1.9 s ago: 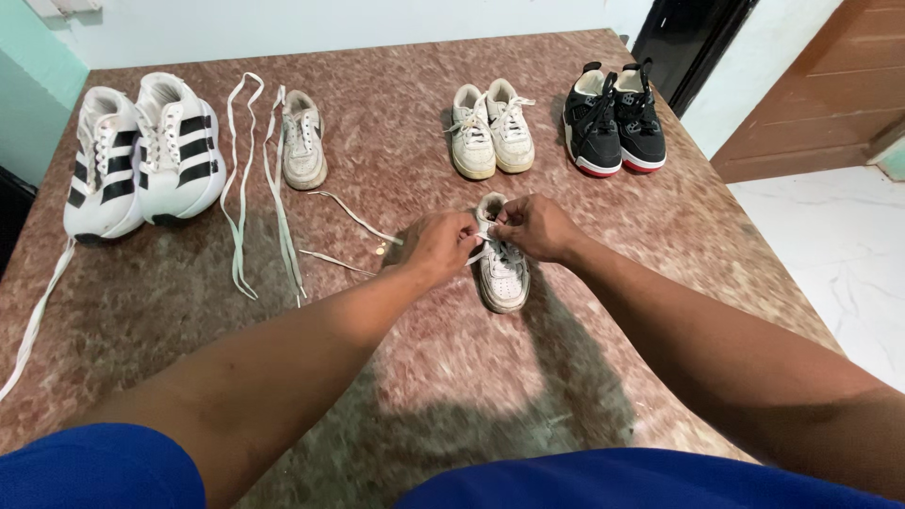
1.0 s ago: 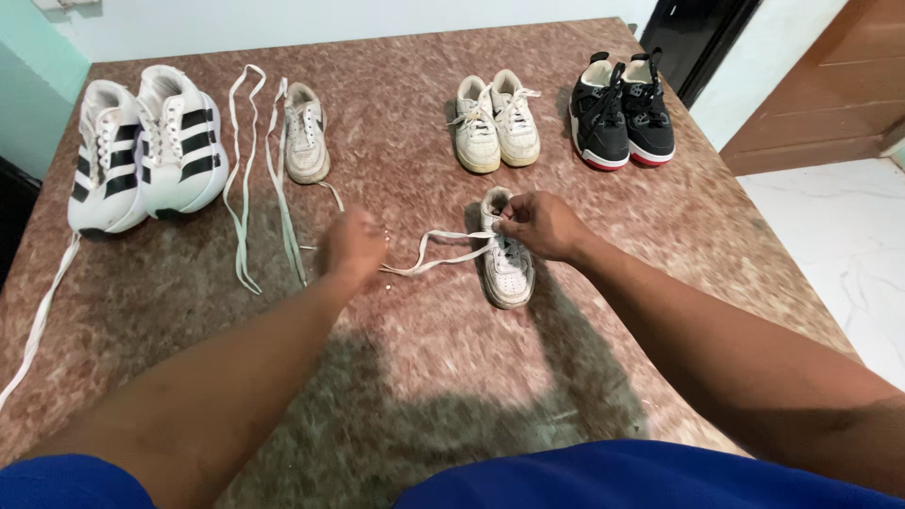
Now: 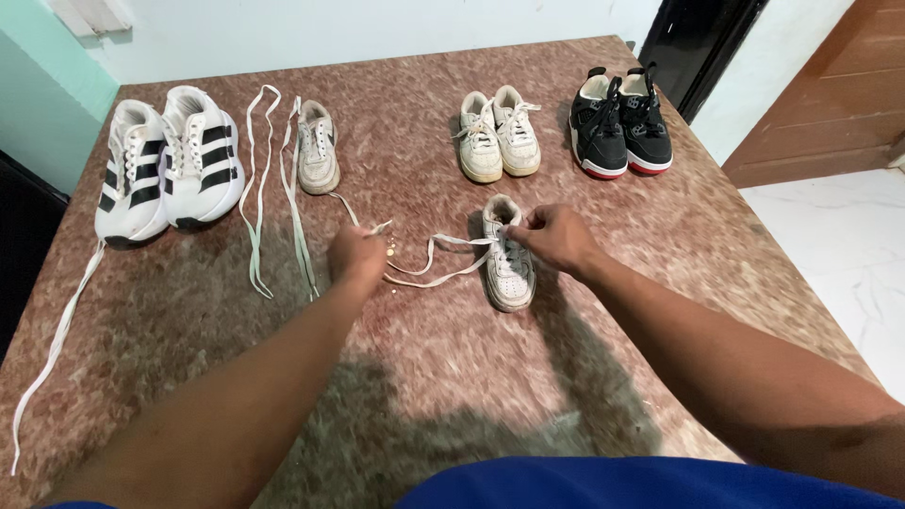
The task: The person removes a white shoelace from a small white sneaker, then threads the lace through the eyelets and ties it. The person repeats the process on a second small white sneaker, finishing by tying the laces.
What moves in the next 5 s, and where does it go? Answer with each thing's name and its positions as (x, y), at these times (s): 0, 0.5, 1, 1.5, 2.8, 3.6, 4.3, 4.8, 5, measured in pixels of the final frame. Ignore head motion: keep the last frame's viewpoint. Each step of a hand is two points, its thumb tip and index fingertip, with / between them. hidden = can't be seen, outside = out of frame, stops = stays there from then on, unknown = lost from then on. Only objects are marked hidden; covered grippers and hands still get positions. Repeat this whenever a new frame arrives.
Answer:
white shoelace: (438, 260) (472, 250) (503, 237) (509, 240) (515, 239) (515, 241) (534, 239) (528, 240) (515, 237)
left hand: (374, 245)/(378, 244) (468, 233)/(467, 239) (510, 216)/(501, 226) (503, 235)/(499, 236) (510, 237)/(510, 236) (507, 234)/(515, 231) (482, 233)/(492, 226) stops
right hand: (509, 233)/(528, 240) (519, 230)/(517, 238) (528, 230)/(525, 237) (526, 233)/(524, 238) (533, 230)/(527, 236) (524, 235)/(530, 245) (658, 234)/(665, 244) (638, 227)/(647, 221) (541, 239)/(547, 228)

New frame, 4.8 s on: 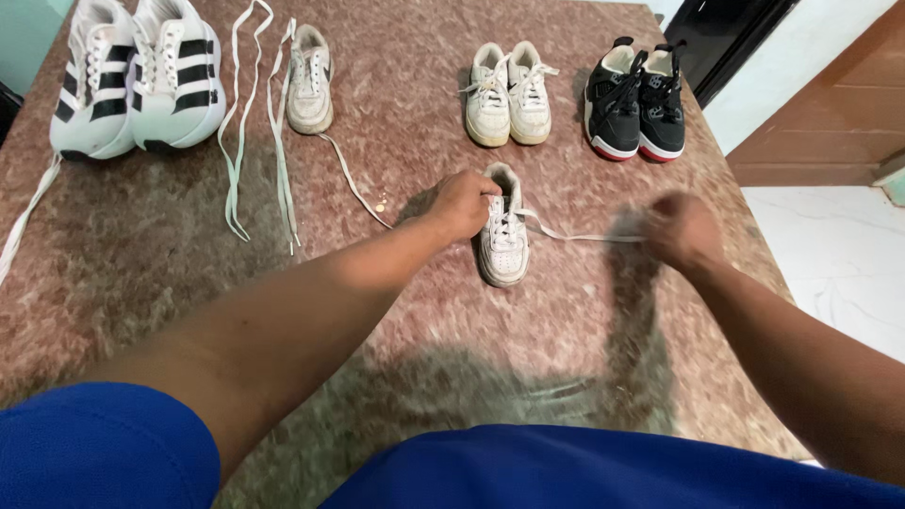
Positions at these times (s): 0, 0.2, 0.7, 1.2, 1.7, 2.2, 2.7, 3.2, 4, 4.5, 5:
white shoelace: (529, 216) (518, 211) (507, 217) (512, 218) (517, 215) (497, 220) (497, 220) (496, 220) (509, 219) (526, 221) (513, 219)
left hand: (488, 200)/(500, 192) (485, 199)/(497, 192) (488, 206)/(496, 192) (486, 208)/(496, 192) (490, 218)/(497, 196) (469, 234)/(442, 182) (461, 232)/(458, 232) (445, 230)/(446, 232) (450, 213)/(454, 198) (475, 206)/(495, 197) (481, 206)/(498, 199)
right hand: (643, 218)/(652, 213) (545, 217)/(552, 206) (513, 212)/(529, 210) (518, 216)/(528, 215) (525, 212)/(528, 216) (523, 215)/(527, 220) (522, 218)/(526, 222) (521, 217)/(526, 221) (636, 204)/(655, 203) (598, 205)/(599, 202) (515, 202)/(521, 204)

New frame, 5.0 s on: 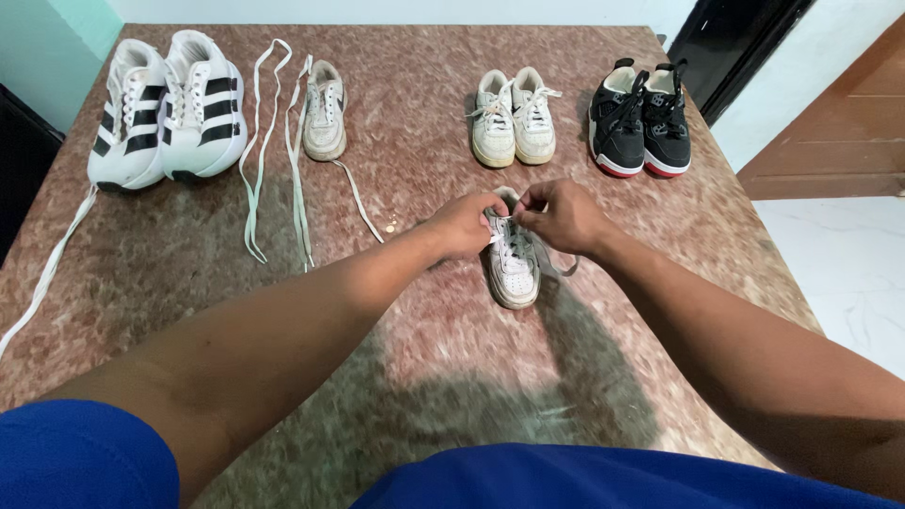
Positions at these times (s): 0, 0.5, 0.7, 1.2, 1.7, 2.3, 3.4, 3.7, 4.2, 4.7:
white shoelace: (518, 235) (516, 235) (516, 235) (516, 237) (516, 237) (515, 236) (514, 239) (514, 239) (512, 243) (461, 235)
left hand: (486, 224)/(502, 216) (487, 226)/(498, 217) (487, 225)/(499, 215) (488, 232)/(497, 218) (493, 229)/(484, 213) (495, 229)/(497, 211) (492, 235)/(494, 223) (489, 231)/(485, 226) (499, 240)/(490, 242) (414, 227)/(412, 229)
right hand: (519, 219)/(525, 220) (525, 215)/(525, 211) (524, 218)/(524, 212) (518, 219)/(513, 212) (515, 221)/(512, 220) (515, 217)/(510, 216) (513, 228)/(506, 224) stops

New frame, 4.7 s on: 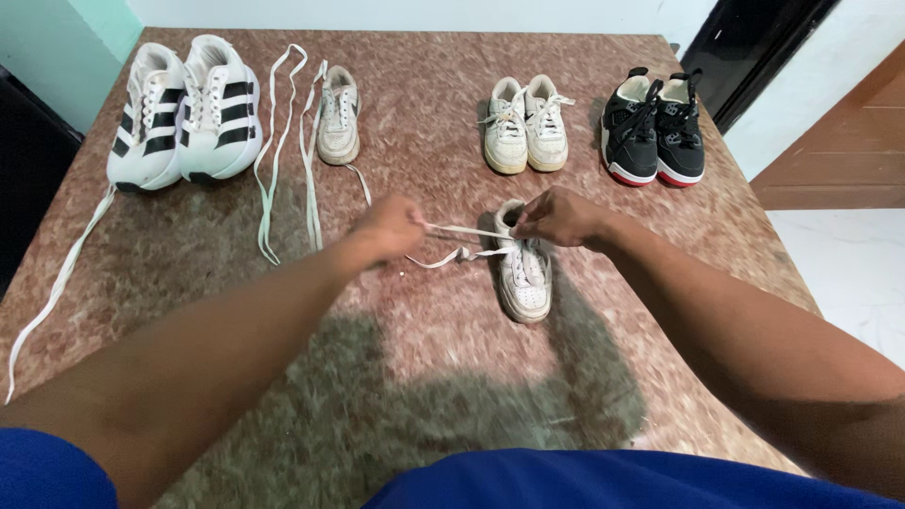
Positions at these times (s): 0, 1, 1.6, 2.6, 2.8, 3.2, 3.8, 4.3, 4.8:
white shoelace: (470, 240) (463, 234) (470, 235) (465, 252) (463, 250) (460, 248) (533, 242) stops
left hand: (424, 231)/(421, 233) (344, 176)/(328, 174) (379, 174)/(366, 167) (403, 203)/(383, 197) (399, 203)/(384, 195) (432, 207)/(430, 202) (522, 228)/(523, 229) stops
right hand: (519, 234)/(520, 234) (521, 229)/(527, 233) (523, 226)/(527, 232) (539, 219)/(552, 224) (543, 218)/(556, 229) (527, 228)/(548, 240) (544, 234)/(545, 235) (546, 233)/(544, 242) (549, 230)/(549, 243)

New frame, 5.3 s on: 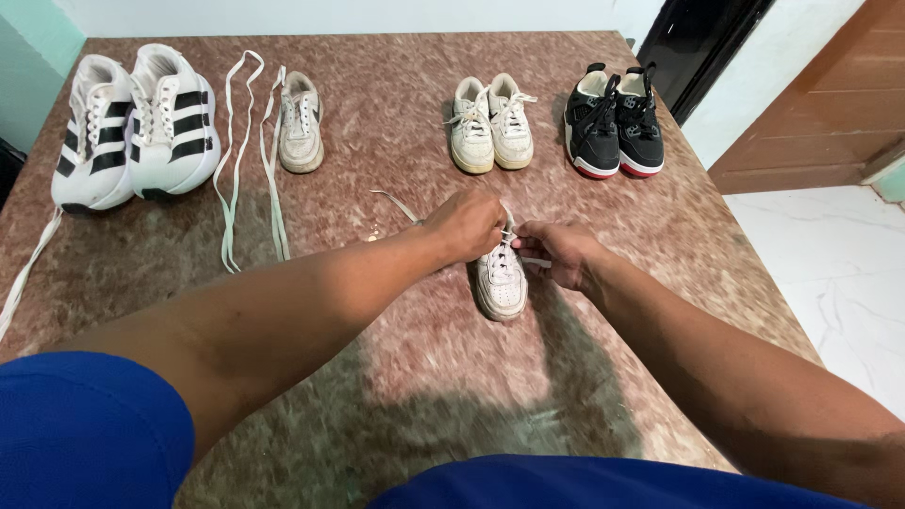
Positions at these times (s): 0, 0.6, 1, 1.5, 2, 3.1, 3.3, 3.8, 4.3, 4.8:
white shoelace: (505, 240) (508, 241) (498, 237) (545, 241) (532, 247) (515, 237) (508, 237) (502, 224) (499, 210) (493, 212)
left hand: (491, 230)/(486, 236) (501, 234)/(500, 233) (471, 228)/(484, 228) (466, 227)/(476, 230) (477, 230)/(489, 229) (466, 229)/(468, 247) (452, 216)/(465, 225) (480, 208)/(485, 207) (497, 199)/(494, 222) (497, 203)/(494, 213)
right hand: (520, 230)/(518, 235) (519, 240)/(517, 240) (576, 234)/(576, 240) (765, 263)/(773, 276) (602, 232)/(606, 221) (537, 221)/(532, 235) (545, 206)/(540, 213) (516, 183)/(502, 187) (506, 198)/(499, 205) (499, 221)/(510, 220)

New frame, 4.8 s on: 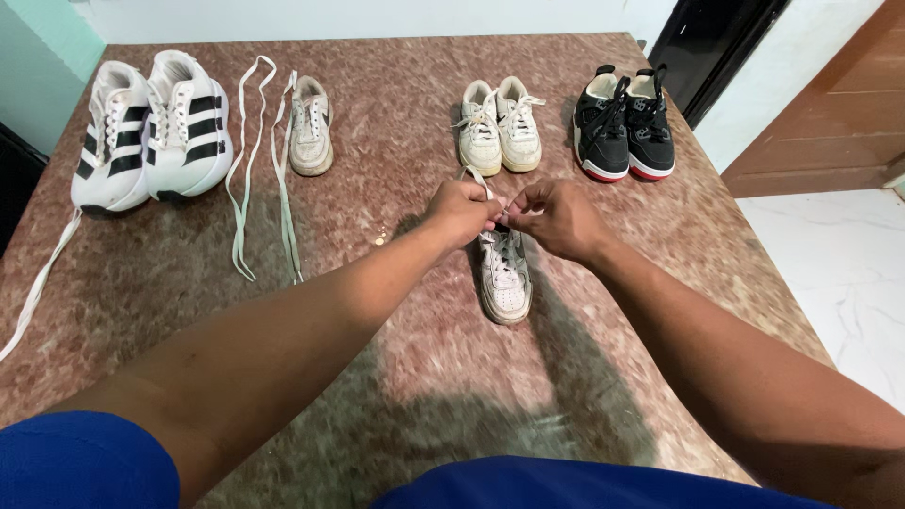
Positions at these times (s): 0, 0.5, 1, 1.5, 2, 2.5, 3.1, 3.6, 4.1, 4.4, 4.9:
white shoelace: (499, 212) (496, 214) (493, 220) (511, 221) (502, 235) (506, 233) (502, 237) (499, 237) (504, 220) stops
left hand: (503, 204)/(500, 213) (504, 209)/(509, 206) (507, 212)/(502, 209) (487, 228)/(483, 230) (453, 241)/(446, 246) (389, 226)/(386, 226) (479, 248)/(471, 247) (469, 221)/(469, 232) (502, 197)/(503, 202) (509, 190)/(510, 198) (502, 210)/(507, 207)
right hand: (505, 222)/(516, 221) (506, 234)/(516, 231) (498, 214)/(495, 216) (568, 189)/(563, 183) (588, 232)/(592, 226) (596, 237)/(593, 240) (514, 241)/(521, 242) (544, 218)/(541, 232) (532, 207)/(521, 207) (525, 206)/(518, 206) (516, 213)/(517, 207)

